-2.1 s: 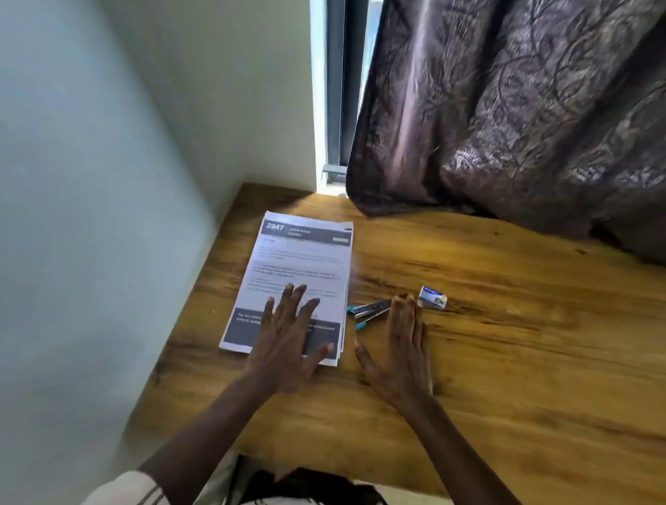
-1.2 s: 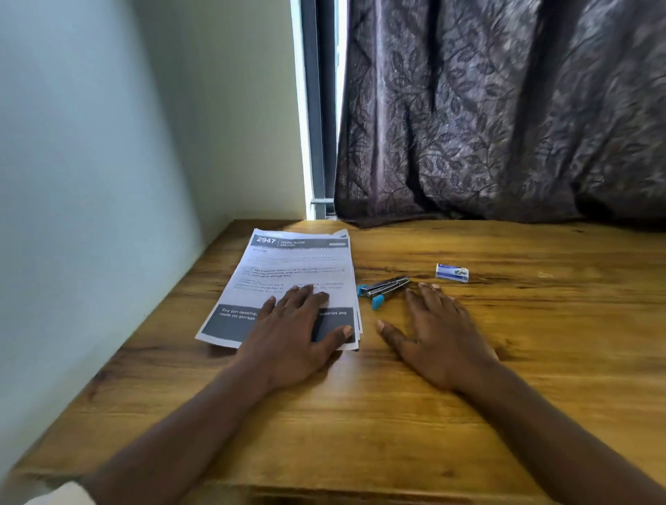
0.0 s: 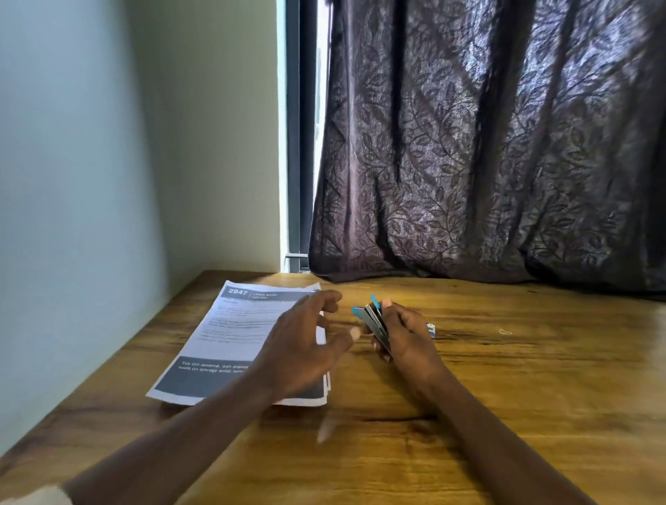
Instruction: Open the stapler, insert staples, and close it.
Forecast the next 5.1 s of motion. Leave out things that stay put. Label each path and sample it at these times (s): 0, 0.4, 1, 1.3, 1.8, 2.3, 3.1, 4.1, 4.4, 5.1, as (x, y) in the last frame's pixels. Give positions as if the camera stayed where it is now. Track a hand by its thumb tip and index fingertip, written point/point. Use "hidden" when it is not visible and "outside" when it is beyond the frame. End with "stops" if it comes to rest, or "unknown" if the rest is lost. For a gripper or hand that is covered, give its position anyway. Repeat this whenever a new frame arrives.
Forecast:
metal stapler with blue tips: (375, 324) (366, 331) (372, 328) (374, 340) (370, 313) (362, 353) (352, 369) (373, 360) (373, 361) (381, 346)
left hand: (359, 331)/(347, 296) (352, 321)/(357, 304) (356, 325)/(365, 302) (360, 318)/(364, 299) (324, 294)/(328, 284) (368, 319)/(367, 314) (367, 327)/(377, 333) (376, 341)/(381, 352) (377, 354)/(382, 337) (387, 365)/(383, 348)
right hand: (384, 298)/(367, 324) (355, 317)/(354, 314) (363, 330)/(368, 322) (376, 321)/(375, 327) (411, 309)/(423, 287) (388, 309)/(391, 293) (364, 314)/(363, 295) (396, 304)/(395, 297) (390, 302)/(393, 295) (383, 307)/(385, 306)

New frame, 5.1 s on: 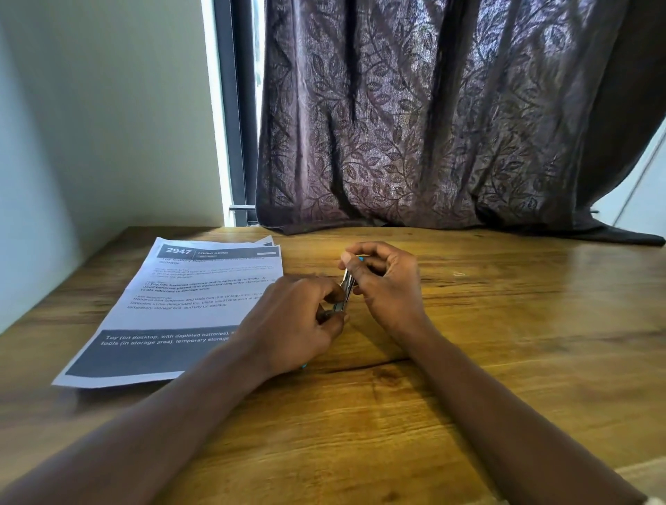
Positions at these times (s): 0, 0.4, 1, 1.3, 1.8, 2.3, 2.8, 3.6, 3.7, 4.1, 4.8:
metal stapler with blue tips: (343, 295) (342, 297) (344, 293) (347, 295) (340, 325) (346, 321) (344, 318) (330, 308) (327, 308) stops
small blue and white staple box: hidden hidden hidden hidden hidden hidden hidden (377, 274) (378, 275) (366, 263) (325, 273)
left hand: (351, 313)/(345, 296) (347, 315)/(343, 297) (345, 305)/(336, 301) (344, 301)/(341, 292) (326, 274)/(325, 265) (348, 297)/(336, 285) (326, 321)/(333, 303) (323, 314)/(327, 281) (324, 313)/(328, 280) (328, 299)/(326, 258) (306, 270)/(306, 261)
right hand: (344, 253)/(346, 252) (345, 259)/(348, 257) (344, 258)/(346, 260) (342, 259)/(343, 263) (342, 266)/(344, 274) (346, 272)/(354, 278) (336, 283)/(346, 284) (379, 276)/(383, 251) (376, 283)/(384, 251) (370, 278)/(366, 248) (342, 291)/(324, 257)

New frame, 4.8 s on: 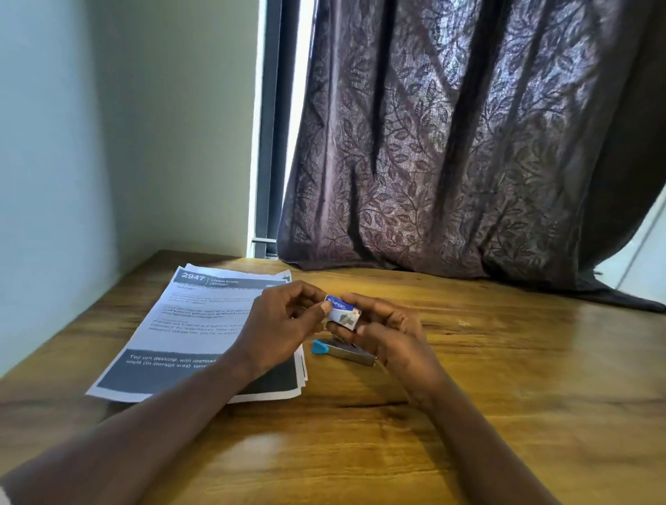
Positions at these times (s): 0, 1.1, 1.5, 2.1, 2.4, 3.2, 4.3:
small blue and white staple box: (342, 312) (354, 316) (354, 315) (345, 327) (346, 323) (344, 325) (341, 328)
right hand: (356, 330)/(343, 298) (365, 321)/(355, 307) (373, 323)/(354, 308) (356, 321)/(348, 316) (356, 321)/(344, 309) (355, 322)/(344, 317) (350, 328)/(336, 302)

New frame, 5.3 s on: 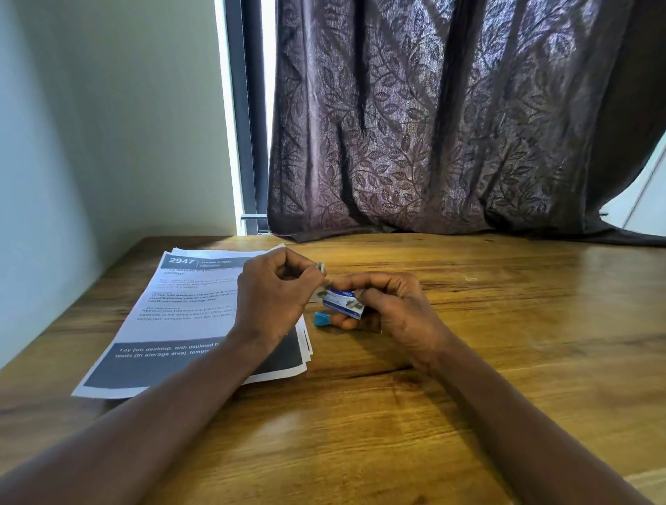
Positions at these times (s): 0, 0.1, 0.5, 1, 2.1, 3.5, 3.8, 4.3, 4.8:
small blue and white staple box: (342, 303) (342, 302) (360, 291) (384, 287) (362, 302) (400, 284) (389, 283) stops
short strip of staples: (321, 269) (320, 268) (331, 280) (349, 338) (343, 341) stops
left hand: (316, 268)/(316, 272) (315, 266)/(314, 269) (328, 283)/(323, 282) (343, 340)/(359, 334) (338, 291)/(338, 286) (332, 289)/(343, 284) (333, 287)/(339, 277) (362, 273)/(371, 263) (365, 276)/(375, 267)
right hand: (358, 294)/(334, 289) (358, 293)/(334, 288) (375, 287)/(351, 278) (399, 284)/(375, 278) (374, 293)/(350, 284) (404, 282)/(389, 275) (398, 282)/(383, 274) (393, 282)/(382, 274) (392, 278)/(384, 271)

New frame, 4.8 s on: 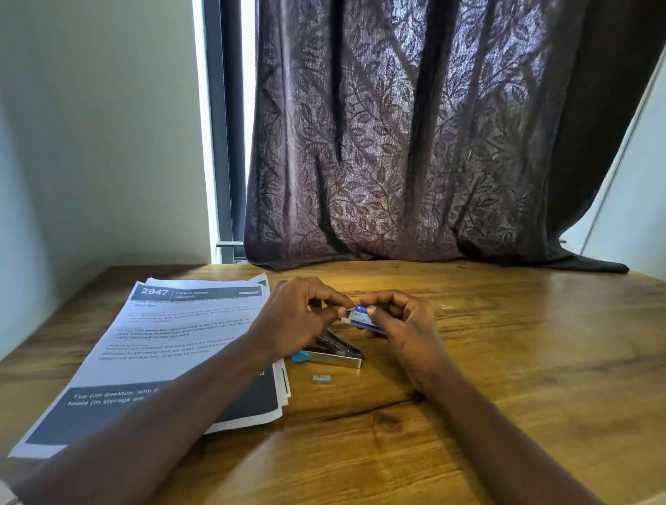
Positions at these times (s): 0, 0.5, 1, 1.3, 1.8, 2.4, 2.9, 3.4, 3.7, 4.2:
metal stapler with blue tips: (333, 352) (333, 352) (333, 352) (333, 352) (333, 352) (333, 352) (323, 354) (327, 292) (332, 290) (322, 330)
small blue and white staple box: (363, 319) (367, 314) (362, 315) (361, 316) (364, 311) (374, 328) (377, 328) stops
left hand: (343, 309)/(352, 299) (351, 309)/(355, 291) (342, 307)/(345, 294) (348, 313)/(349, 303) (374, 329)/(368, 282) (328, 332)/(329, 303) (309, 357)/(309, 342) (308, 329)/(306, 309) (322, 338)/(306, 303) (308, 310)/(308, 272)
right hand: (370, 310)/(362, 303) (372, 307)/(367, 299) (370, 310)/(363, 302) (367, 312)/(362, 303) (372, 304)/(368, 291) (379, 315)/(377, 312) (319, 342)/(320, 321) (363, 255)/(366, 255) (355, 251)/(353, 254) (317, 275)/(298, 281)

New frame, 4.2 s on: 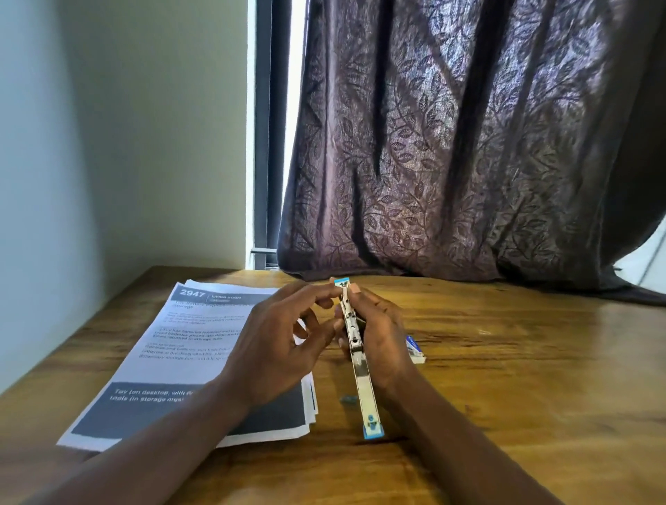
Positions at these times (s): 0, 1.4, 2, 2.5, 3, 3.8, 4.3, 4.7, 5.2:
metal stapler with blue tips: (356, 349) (356, 369) (386, 351) (390, 350) (365, 362) (349, 369) (351, 372) (350, 372) (340, 379)
short strip of staples: (349, 399) (349, 399) (349, 399) (353, 388) (336, 322) (337, 324) (340, 329) (340, 330) hidden
left hand: (341, 325)/(343, 285) (347, 338)/(343, 318) (360, 359)/(359, 334) (357, 388)/(355, 379) (333, 327)/(340, 309) (332, 326)/(335, 311) (337, 338)/(337, 321) (337, 340)/(341, 322) (332, 339)/(324, 315)
right hand: (351, 289)/(331, 294) (349, 299)/(335, 318) (379, 286)/(371, 304) (373, 284)/(359, 290) (350, 294)/(336, 301) (338, 300)/(333, 297) (338, 302)/(334, 298) (334, 300)/(334, 298) (330, 305)/(317, 305)

